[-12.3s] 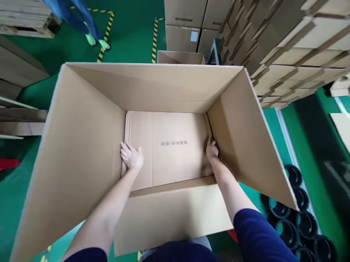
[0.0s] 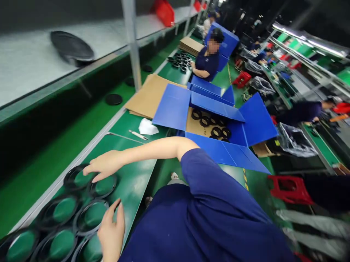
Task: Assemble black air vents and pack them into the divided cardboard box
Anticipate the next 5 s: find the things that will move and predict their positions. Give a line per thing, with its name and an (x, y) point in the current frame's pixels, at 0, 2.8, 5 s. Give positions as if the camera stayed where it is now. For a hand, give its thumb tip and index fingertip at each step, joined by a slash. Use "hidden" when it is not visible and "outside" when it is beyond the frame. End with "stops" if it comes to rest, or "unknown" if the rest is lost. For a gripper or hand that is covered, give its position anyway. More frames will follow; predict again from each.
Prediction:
left hand: (119, 206)/(120, 201) (139, 175)/(139, 168) (184, 173)/(183, 163)
right hand: (93, 180)/(84, 177) (147, 137)/(144, 132) (167, 161)/(163, 165)

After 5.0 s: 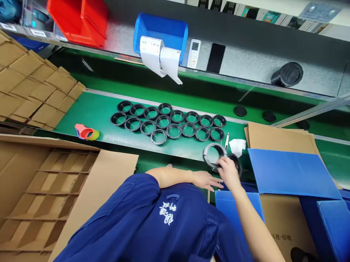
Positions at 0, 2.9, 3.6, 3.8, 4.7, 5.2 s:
red and blue tape dispenser: (86, 133) (43, 133) (73, 133) (93, 148) (179, 236) (180, 251)
pair of black air vent rings: (221, 159) hidden (190, 146) stops
left hand: (211, 192)/(220, 189) (113, 169)/(97, 165) (85, 134)/(93, 133) (111, 133)/(117, 133) (172, 190)/(172, 186) (173, 197)/(171, 191)
right hand: (220, 168)/(214, 166) (71, 146)/(72, 144) (119, 130)/(122, 135) (148, 140)/(148, 150) (190, 193)/(189, 202) (190, 194)/(188, 200)

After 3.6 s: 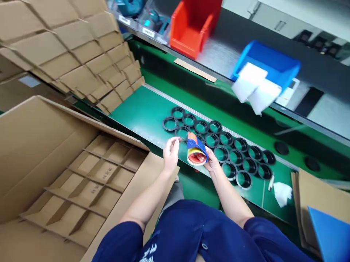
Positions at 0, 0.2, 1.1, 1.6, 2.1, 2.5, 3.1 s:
red and blue tape dispenser: (196, 151) (241, 187) outside outside outside outside outside
left hand: (178, 143)/(179, 141) (211, 154)/(208, 152) (243, 234)/(239, 228) (261, 253)/(252, 241) (272, 257)/(262, 254) outside outside
right hand: (208, 149)/(201, 151) (230, 167)/(224, 177) (255, 242)/(252, 254) (257, 245)/(255, 252) (264, 253)/(259, 259) (264, 253)/outside (279, 261)/outside

